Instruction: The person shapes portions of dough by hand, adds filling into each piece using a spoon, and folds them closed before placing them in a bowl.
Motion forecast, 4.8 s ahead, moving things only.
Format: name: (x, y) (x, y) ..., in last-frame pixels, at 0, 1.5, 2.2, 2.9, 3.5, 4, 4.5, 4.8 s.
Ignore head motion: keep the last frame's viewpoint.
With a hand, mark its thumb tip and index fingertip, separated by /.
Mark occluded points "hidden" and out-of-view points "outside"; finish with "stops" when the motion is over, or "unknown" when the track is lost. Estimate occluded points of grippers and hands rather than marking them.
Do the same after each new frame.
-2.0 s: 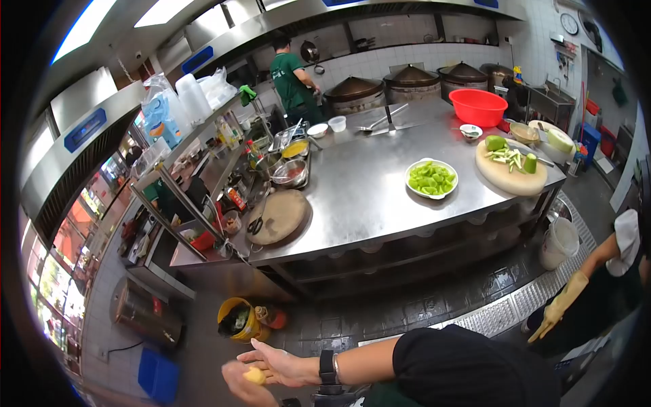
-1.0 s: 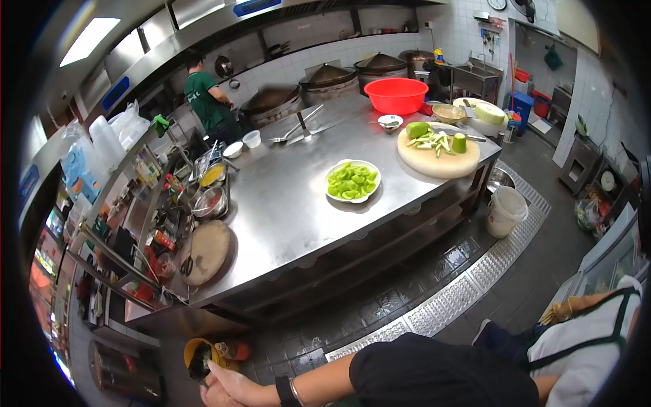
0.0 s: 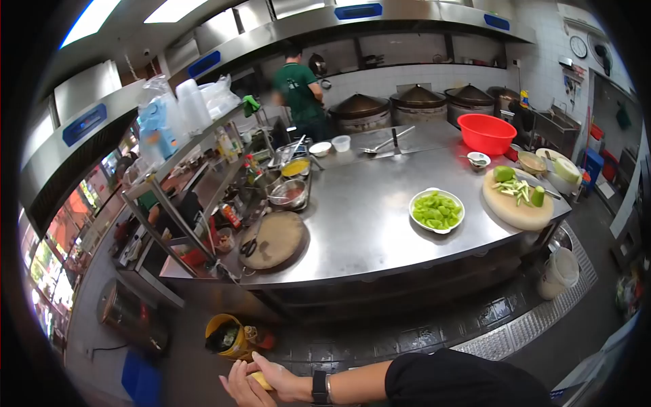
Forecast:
yellow dough piece: (260, 381) hidden outside outside outside outside hidden hidden
left hand: (258, 378)/(250, 365) outside outside outside outside outside unknown
right hand: (252, 354)/(242, 371) outside (161, 389)/(157, 404) outside outside outside unknown

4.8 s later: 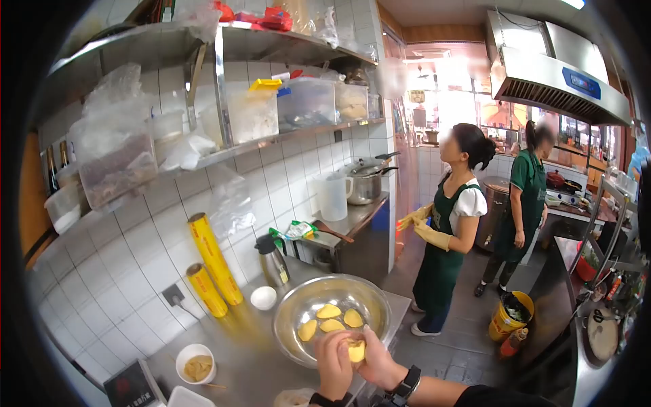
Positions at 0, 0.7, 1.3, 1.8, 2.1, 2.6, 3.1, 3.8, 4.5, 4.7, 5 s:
yellow dough piece: (357, 352) (369, 338) (381, 323) (378, 324) (372, 333) (364, 333) (359, 335) (352, 338) (371, 333) (367, 342) (376, 341)
left hand: (345, 345)/(349, 338) (374, 332)/(368, 331) (393, 323)/(388, 313) (379, 315)/(375, 307) (366, 320)/(367, 331) (359, 325)/(358, 332) (372, 327)/(371, 330) (342, 317)/(355, 329) (372, 322)/(367, 322) (361, 327)/(360, 336) (372, 326)/(372, 322)
right hand: (365, 327)/(343, 333) (369, 315)/(347, 323) (380, 303)/(360, 309) (379, 301)/(360, 306) (374, 316)/(352, 324) (365, 318)/(345, 326) (369, 320)/(350, 328) (367, 317)/(346, 326) (371, 313)/(352, 321) (367, 319)/(345, 330) (377, 318)/(360, 326)

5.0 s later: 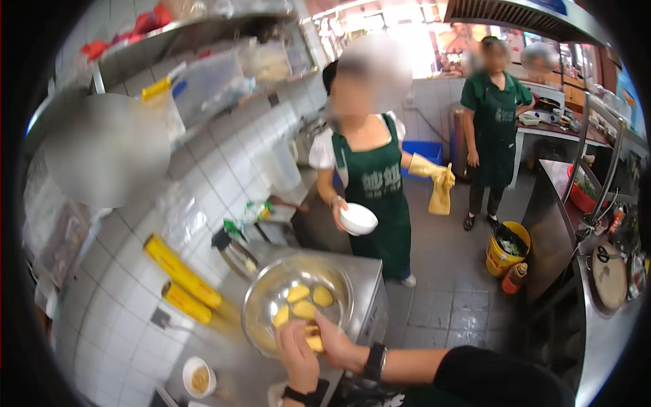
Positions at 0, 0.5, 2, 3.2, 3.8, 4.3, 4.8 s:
yellow dough piece: (315, 343) (316, 339) (314, 343) (297, 338) (302, 340) (304, 342) (315, 340)
left hand: (299, 332)/(301, 326) (309, 329)/(308, 330) (304, 335)/(308, 339) (295, 347)/(283, 334) (299, 346)/(291, 334) (303, 351)/(291, 339) (311, 348)/(302, 333)
right hand: (317, 312)/(301, 324) (316, 310)/(298, 317) (314, 316)/(294, 330) (306, 344)/(298, 328) (306, 347)/(299, 329) (306, 348)/(303, 335) (316, 346)/(312, 331)

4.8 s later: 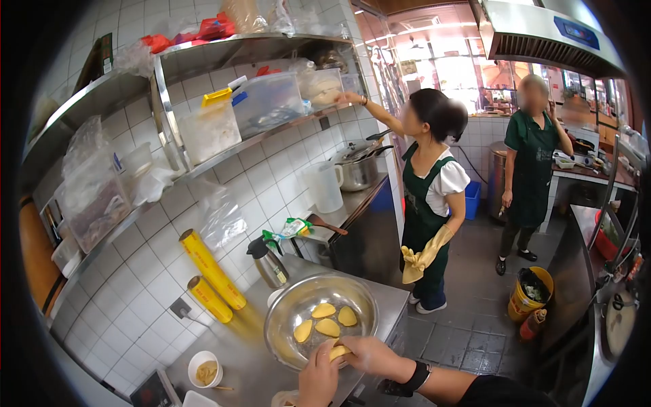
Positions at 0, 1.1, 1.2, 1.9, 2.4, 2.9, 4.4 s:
yellow dough piece: (339, 352) (333, 346) (334, 347) (322, 344) (331, 352) (332, 359) (333, 362)
left hand: (335, 358)/(330, 343) (326, 355)/(323, 338) (326, 351)/(322, 335) (316, 353)/(311, 337) (324, 362)/(319, 345) (329, 365)/(318, 347) (327, 369)/(323, 353)
right hand: (338, 358)/(337, 344) (340, 357)/(333, 343) (339, 352)/(332, 336) (327, 352)/(327, 344) (332, 357)/(329, 347) (337, 365)/(330, 355) (332, 369)/(330, 358)

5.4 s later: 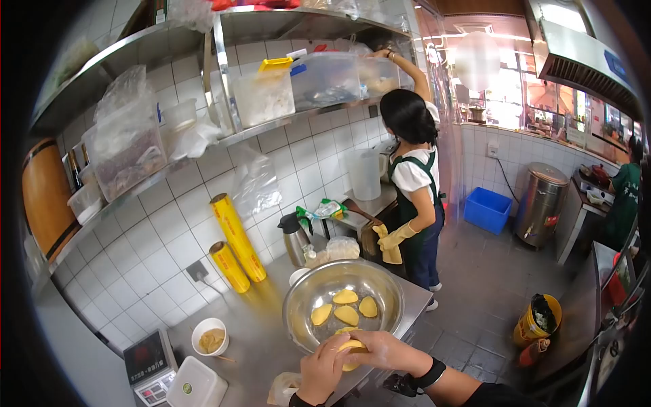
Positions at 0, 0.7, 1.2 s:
yellow dough piece: (352, 346) (358, 340) (373, 338)
left hand: (345, 348)/(345, 336) (355, 347)/(354, 331) (382, 339)/(379, 324)
right hand: (349, 355)/(345, 341) (356, 345)/(353, 330) (368, 345)/(372, 333)

